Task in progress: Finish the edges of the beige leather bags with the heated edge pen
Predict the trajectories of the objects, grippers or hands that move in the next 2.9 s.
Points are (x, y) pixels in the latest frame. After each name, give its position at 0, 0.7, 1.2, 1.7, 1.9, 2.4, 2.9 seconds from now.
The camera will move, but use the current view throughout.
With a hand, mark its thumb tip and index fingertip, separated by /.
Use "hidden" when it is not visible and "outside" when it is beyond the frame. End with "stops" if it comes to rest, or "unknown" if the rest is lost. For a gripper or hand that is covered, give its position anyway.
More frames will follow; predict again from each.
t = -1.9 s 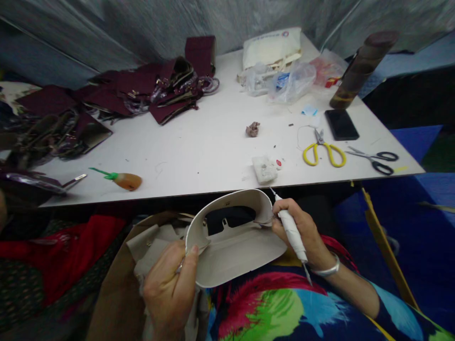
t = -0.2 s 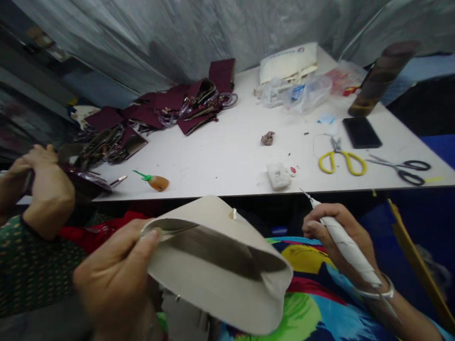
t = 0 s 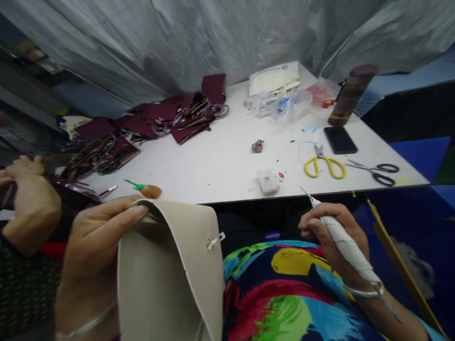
beige leather bag: hidden (279, 271) (284, 267) (286, 267) (286, 265) (290, 271) (283, 269)
white wrapped edge pen: (347, 246) (334, 252) (345, 275) (361, 282) (369, 280) (369, 289) (366, 283)
right hand: (284, 219)/(289, 216) (276, 230)/(284, 214) (287, 229)/(296, 224) (296, 232)/(307, 226) stops

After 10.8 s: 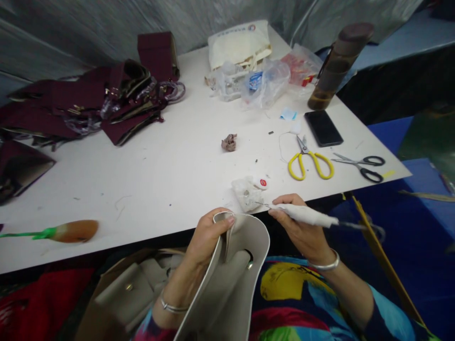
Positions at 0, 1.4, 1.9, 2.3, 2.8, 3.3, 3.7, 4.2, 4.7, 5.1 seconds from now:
beige leather bag: (227, 279) (239, 287) (242, 292) (242, 292) (239, 290) (234, 284) (232, 285) (232, 289) (234, 291) (234, 294)
white wrapped edge pen: (307, 215) (296, 209) (298, 211) (297, 216) (301, 199) (291, 199) (285, 197) (285, 206) (281, 207) (283, 227)
left hand: (217, 217)/(212, 217) (234, 229)/(230, 231) (240, 234)/(235, 235) (240, 237)/(237, 237) (238, 237)/(235, 238) (221, 225)/(217, 226) stops
right hand: (249, 208)/(254, 205) (248, 215)/(248, 217) (251, 222)/(250, 222) (252, 228)/(250, 228) (252, 205)/(254, 210) (244, 199)/(246, 201) (240, 198)/(242, 200) (238, 217)/(239, 219) (236, 218)/(236, 220) (231, 228)/(232, 230)

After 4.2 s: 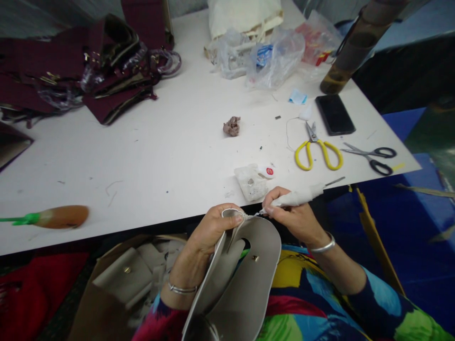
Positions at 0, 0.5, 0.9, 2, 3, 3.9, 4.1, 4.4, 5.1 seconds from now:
beige leather bag: (236, 279) (239, 282) (239, 286) outside (227, 306) (231, 280) (231, 279) (233, 280) (236, 279)
white wrapped edge pen: (296, 198) (293, 199) (294, 220) (318, 295) (294, 297) (289, 286) (287, 281) (291, 277) (295, 276)
left hand: (224, 217)/(220, 217) (226, 218)/(222, 218) (226, 218)/(220, 217) (242, 262)/(231, 252) outside (205, 338)/(211, 332) (203, 335)/(210, 331) (206, 339)/outside (209, 337)/outside
right hand: (243, 208)/(244, 210) (241, 208)/(241, 210) (237, 219)/(237, 221) (242, 279)/(251, 260) (240, 267)/(242, 273) (242, 261)/(239, 266) (242, 260)/(240, 262) (242, 256)/(242, 259) (247, 252)/(246, 254)

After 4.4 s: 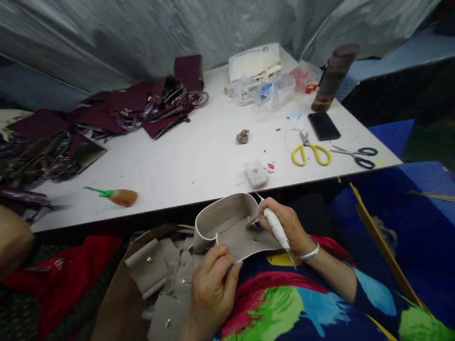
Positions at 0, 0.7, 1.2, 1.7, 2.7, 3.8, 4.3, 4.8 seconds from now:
beige leather bag: (233, 228) (236, 229) (235, 228) (237, 228) (235, 228) (213, 275) (217, 272) (218, 274)
white wrapped edge pen: (277, 228) (280, 229) (280, 229) (280, 229) (286, 228) (272, 228) (272, 234) (275, 227)
left hand: (213, 260)/(217, 263) (215, 262)/(218, 266) (216, 263)/(219, 266) (215, 262)/(219, 266) (202, 260)/(206, 263) (187, 199)/(194, 221) unknown
right hand: (241, 217)/(240, 216) (245, 215)/(243, 215) (245, 215)/(243, 214) (242, 214)/(243, 214) (245, 212)/(248, 212) (224, 231)/(223, 208) (227, 222)/(229, 216) (231, 222)/(232, 213)

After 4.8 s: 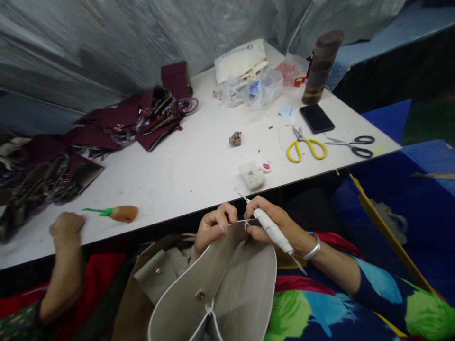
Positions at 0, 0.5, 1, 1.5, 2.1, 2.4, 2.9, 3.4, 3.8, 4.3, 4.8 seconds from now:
beige leather bag: (219, 286) (235, 280) (226, 257) (248, 240) (245, 235) (245, 236) (247, 240) (252, 241) stops
white wrapped edge pen: (273, 230) (269, 233) (299, 192) (287, 171) (271, 160) (270, 170) (282, 168) (279, 173) (275, 177) (279, 179) (289, 172)
right hand: (228, 229)/(228, 220) (225, 220)/(229, 217) (252, 184)/(251, 185) (249, 172)/(249, 176) (239, 168)/(241, 172) (237, 175)/(239, 175) (245, 181)/(246, 183) (250, 192)/(248, 190) (249, 196)/(247, 193) (248, 193)/(247, 190) (250, 178)/(256, 176)

